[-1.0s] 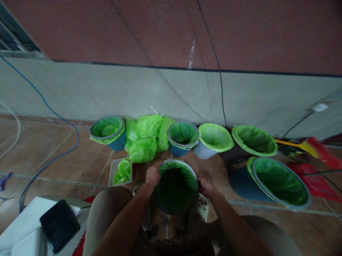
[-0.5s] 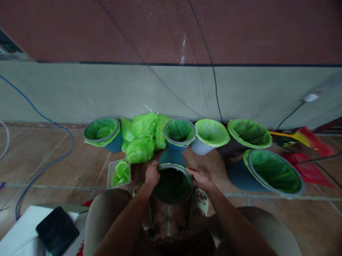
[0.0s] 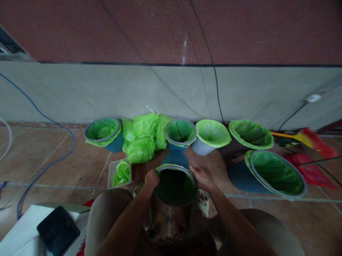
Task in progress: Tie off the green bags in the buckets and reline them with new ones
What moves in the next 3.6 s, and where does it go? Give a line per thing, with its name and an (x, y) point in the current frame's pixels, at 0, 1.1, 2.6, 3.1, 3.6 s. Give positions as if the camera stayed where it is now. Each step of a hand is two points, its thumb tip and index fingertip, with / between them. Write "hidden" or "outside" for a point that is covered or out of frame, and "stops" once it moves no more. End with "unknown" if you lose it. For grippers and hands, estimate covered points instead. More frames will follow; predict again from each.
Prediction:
blue bucket with green liner and grey rim: (174, 181) (176, 184) hidden (225, 169) (225, 169)
left hand: (155, 176)/(155, 175) (161, 173)/(158, 165) unknown

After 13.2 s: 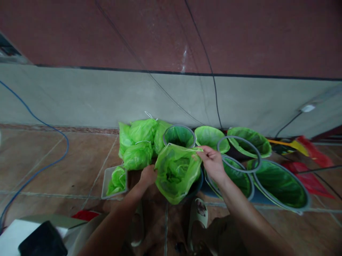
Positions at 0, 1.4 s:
green plastic bag: (178, 173) (169, 173)
right hand: (194, 151)/(192, 151) (199, 167)/(201, 168)

